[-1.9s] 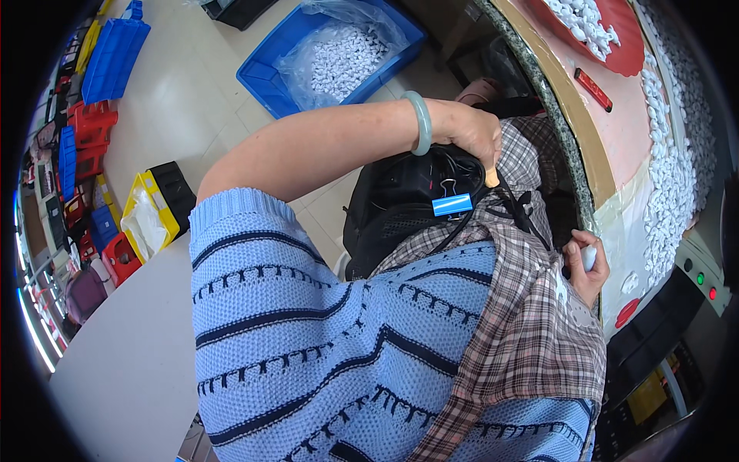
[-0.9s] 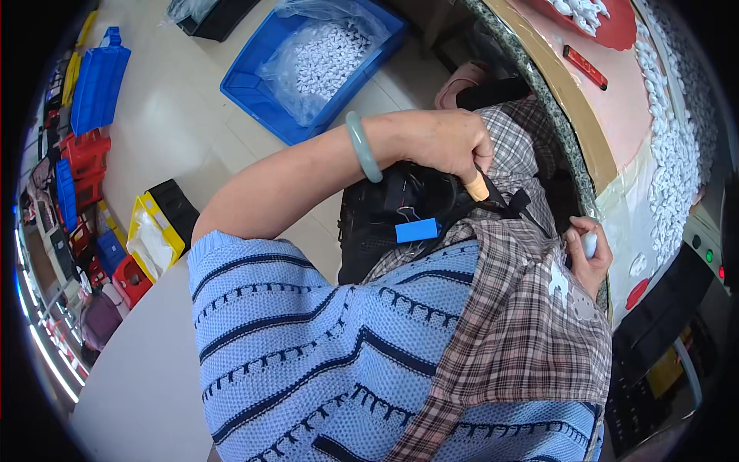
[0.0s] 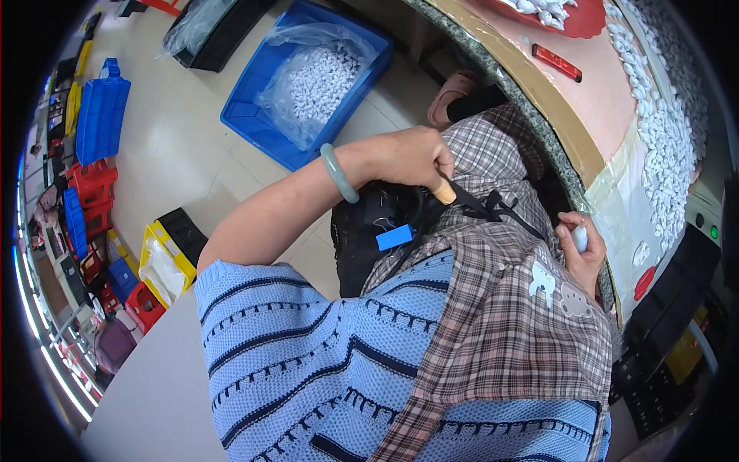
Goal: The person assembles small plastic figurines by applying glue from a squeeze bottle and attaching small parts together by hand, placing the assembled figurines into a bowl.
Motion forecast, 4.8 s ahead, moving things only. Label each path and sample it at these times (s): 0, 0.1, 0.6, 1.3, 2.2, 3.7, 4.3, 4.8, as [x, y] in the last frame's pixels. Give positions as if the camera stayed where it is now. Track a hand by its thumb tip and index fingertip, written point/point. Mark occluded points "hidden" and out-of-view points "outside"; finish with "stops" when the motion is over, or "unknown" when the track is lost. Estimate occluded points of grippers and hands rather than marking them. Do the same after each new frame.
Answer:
translucent glue squeeze bottle: [580, 238] [585, 239] [586, 243] [598, 247] [645, 276] [649, 416] [653, 430] [635, 439]
left hand: [450, 199]/[444, 186] [446, 192]/[443, 181] [447, 191]/[442, 179] [426, 206]/[419, 197] [418, 116]/[419, 112] [349, 211]/[339, 199] [356, 190]/[341, 188] [366, 187]/[350, 184]
right hand: [563, 229]/[566, 219] [564, 228]/[567, 217] [567, 227]/[570, 217] [581, 232]/[586, 224] [637, 268]/[636, 253] [619, 458]/[631, 453] unknown

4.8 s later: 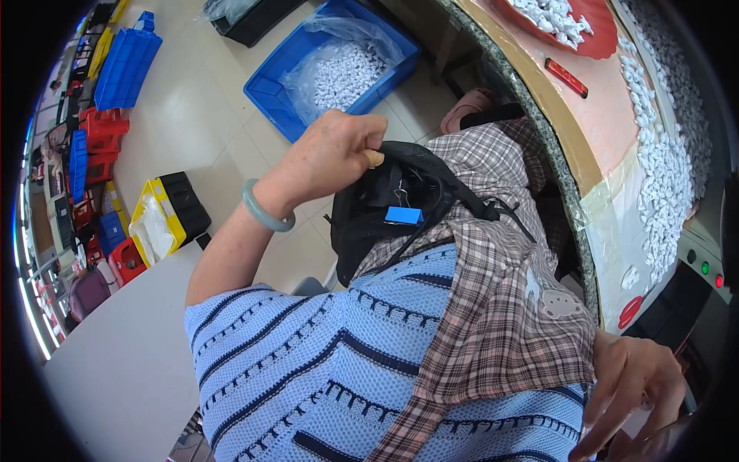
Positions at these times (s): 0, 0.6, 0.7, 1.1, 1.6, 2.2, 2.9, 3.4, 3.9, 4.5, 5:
translucent glue squeeze bottle: [639, 418] [669, 313] [666, 302] [653, 285] [638, 265] [642, 273] [636, 292] [638, 291] [638, 282] [633, 256] [640, 269]
white plastic figurine body: hidden hidden hidden hidden hidden hidden hidden [642, 142] [629, 223] [591, 211] [621, 212]
left hand: [373, 156]/[360, 148] [369, 177]/[359, 163] [364, 183]/[365, 158] [366, 217]/[399, 154] [373, 212]/[380, 155] [390, 169]/[438, 121] [643, 150]/[650, 153] [635, 140]/[643, 145] [631, 220]/[632, 219] [591, 205]/[598, 205] [623, 204]/[625, 206]
right hand: [641, 454]/outside [649, 358]/[663, 328] [654, 340]/[661, 314] [655, 303]/[650, 277] [649, 276]/[640, 249] [644, 279]/[633, 253] [637, 292]/[632, 273] [638, 294]/[631, 274] [643, 284]/[640, 265] [637, 256]/[633, 236] [643, 269]/[644, 254]

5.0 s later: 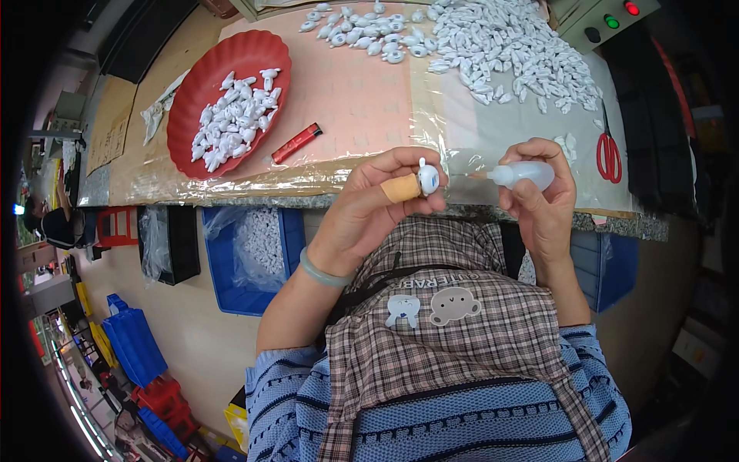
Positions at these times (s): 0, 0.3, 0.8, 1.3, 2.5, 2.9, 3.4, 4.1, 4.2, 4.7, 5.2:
translucent glue squeeze bottle: [525, 176] [535, 181] [541, 168] [536, 208] hidden hidden hidden [470, 255] [473, 252] [519, 219] [511, 201]
white plastic figurine body: [428, 178] [437, 191] [393, 177] [332, 261] hidden hidden hidden hidden [289, 306] [430, 204] [437, 202]
left hand: [411, 179]/[434, 158] [420, 184]/[441, 162] [376, 171]/[394, 157] [352, 270]/[359, 259] [350, 318]/[340, 305] [341, 318]/[334, 310] [335, 334]/[327, 327] [322, 346]/[322, 337] [311, 323]/[316, 311] [435, 218]/[453, 192] [449, 214]/[457, 185]
right hand: [521, 180]/[518, 150] [530, 189]/[537, 143] [549, 167]/[539, 138] [527, 217]/[525, 186] [507, 274]/[509, 271] [504, 272]/[507, 269] [495, 267]/[497, 265] [459, 271]/[457, 259] [462, 272]/[461, 258] [500, 220]/[504, 198] [504, 202]/[497, 175]

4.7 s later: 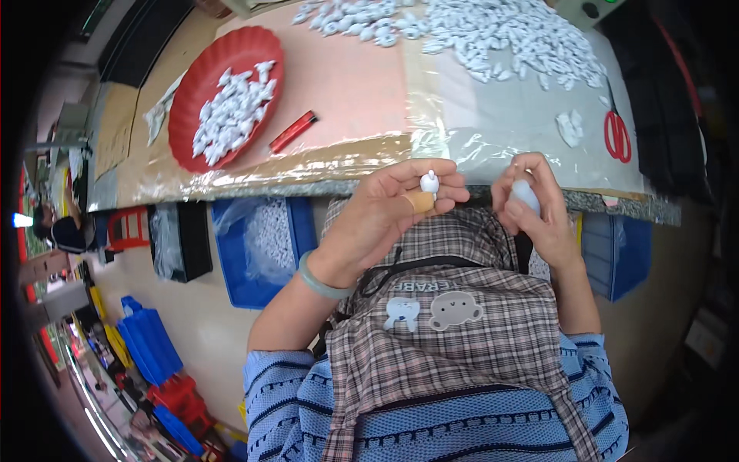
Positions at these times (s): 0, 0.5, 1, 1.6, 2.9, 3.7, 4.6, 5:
translucent glue squeeze bottle: [524, 199] [516, 180] [509, 174] [521, 162] [537, 180] [529, 183] stops
white plastic figurine body: [430, 184] [438, 183] [437, 168] [438, 171] [442, 180] [441, 182] [445, 188] [445, 189]
left hand: [435, 198]/[453, 172] [450, 194]/[458, 164] [435, 162]/[453, 147] [437, 174]/[452, 154] [429, 180]/[446, 164] [425, 180]/[444, 166] [429, 185]/[447, 172] [429, 186]/[446, 173]
right hand: [504, 200]/[508, 177] [508, 180]/[500, 154] [502, 178]/[493, 153] [518, 159]/[508, 142] [537, 188]/[542, 142] [526, 192]/[533, 148] [536, 187]/[536, 142] [529, 185]/[530, 147]

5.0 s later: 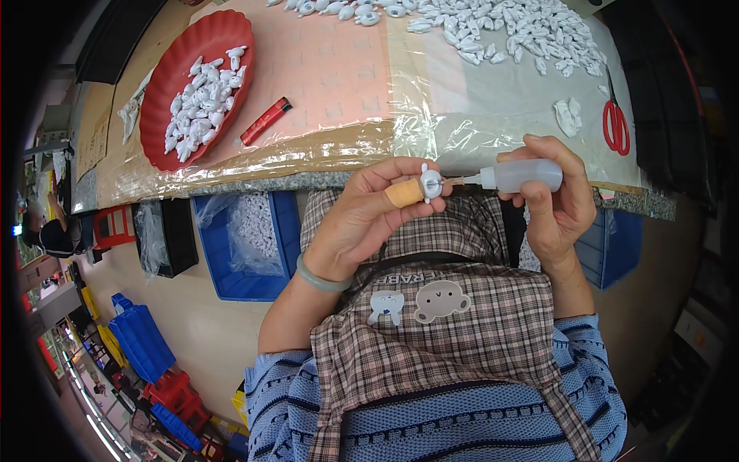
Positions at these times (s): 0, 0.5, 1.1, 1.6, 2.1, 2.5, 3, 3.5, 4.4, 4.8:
translucent glue squeeze bottle: [524, 176] [524, 186] [520, 179] [531, 104] [489, 54] [506, 61] [514, 116] [530, 121] [497, 185] [570, 129]
white plastic figurine body: [431, 182] [424, 178] [424, 171] [411, 164] [402, 160] [403, 158] [411, 159] [403, 165] [449, 172] [444, 176]
small white plastic part: hidden hidden hidden hidden [466, 49] [471, 54] [476, 112] [480, 122] stops
small white plastic part: hidden hidden hidden hidden hidden hidden hidden hidden [465, 155] [551, 109]
left hand: [412, 180]/[432, 164] [411, 180]/[424, 163] [414, 174]/[423, 157] [403, 170]/[414, 145] [394, 169]/[404, 142] [394, 166]/[406, 140] [402, 166]/[416, 142] [394, 171]/[407, 148] [444, 182]/[453, 157] [436, 181]/[449, 161]
right hand: [527, 182]/[528, 138] [511, 196]/[531, 153] [511, 188]/[529, 144] [514, 105]/[519, 86] [475, 56]/[481, 40] [485, 56]/[487, 47] [484, 119]/[483, 104] [503, 123]/[505, 105] [468, 178]/[472, 164] [554, 122]/[560, 107]

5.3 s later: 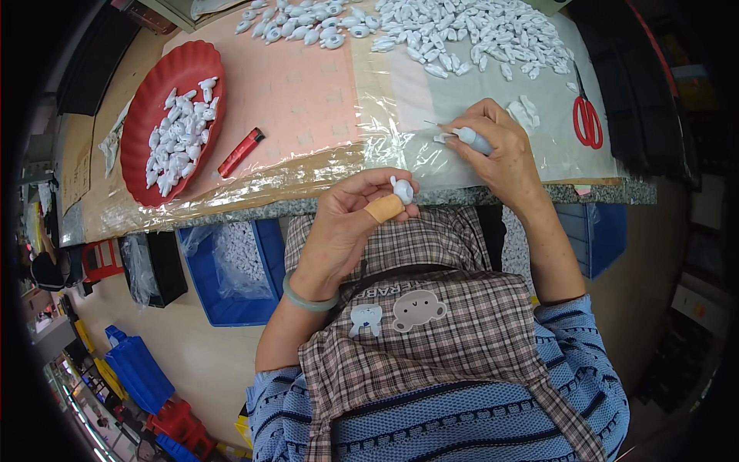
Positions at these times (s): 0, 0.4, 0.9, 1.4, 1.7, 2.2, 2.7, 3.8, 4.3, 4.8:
translucent glue squeeze bottle: [475, 141] [473, 145] [472, 182] [469, 186] [473, 200] [464, 203] [480, 181] [482, 179] [485, 158] [517, 151]
white plastic figurine body: [403, 189] [398, 187] [403, 188] [404, 192] [410, 204] [403, 209] [192, 118] hidden hidden hidden
small white plastic part: [442, 139] [439, 138] [422, 186] [419, 191] [425, 200] [417, 203] [203, 111] hidden hidden hidden
white plastic figurine body: [333, 42] [333, 42] [333, 42] [333, 42] [333, 42] [333, 42] [333, 42] [334, 60] [381, 124] [400, 158]
left hand: [397, 197]/[406, 174] [391, 195]/[402, 172] [401, 200]/[405, 171] [406, 206]/[409, 178] [413, 216]/[415, 188] [402, 217]/[406, 193] [203, 135]/[192, 111] [337, 65]/[337, 48] [376, 123]/[388, 106] [389, 161]/[407, 141]
right hand: [458, 141]/[460, 125] [454, 145]/[459, 134] [441, 190]/[440, 178] [431, 194]/[431, 181] [430, 202]/[433, 192] [425, 206]/[426, 196] [444, 180]/[440, 167] [447, 180]/[447, 168] [485, 157]/[480, 138] [499, 159]/[512, 116]

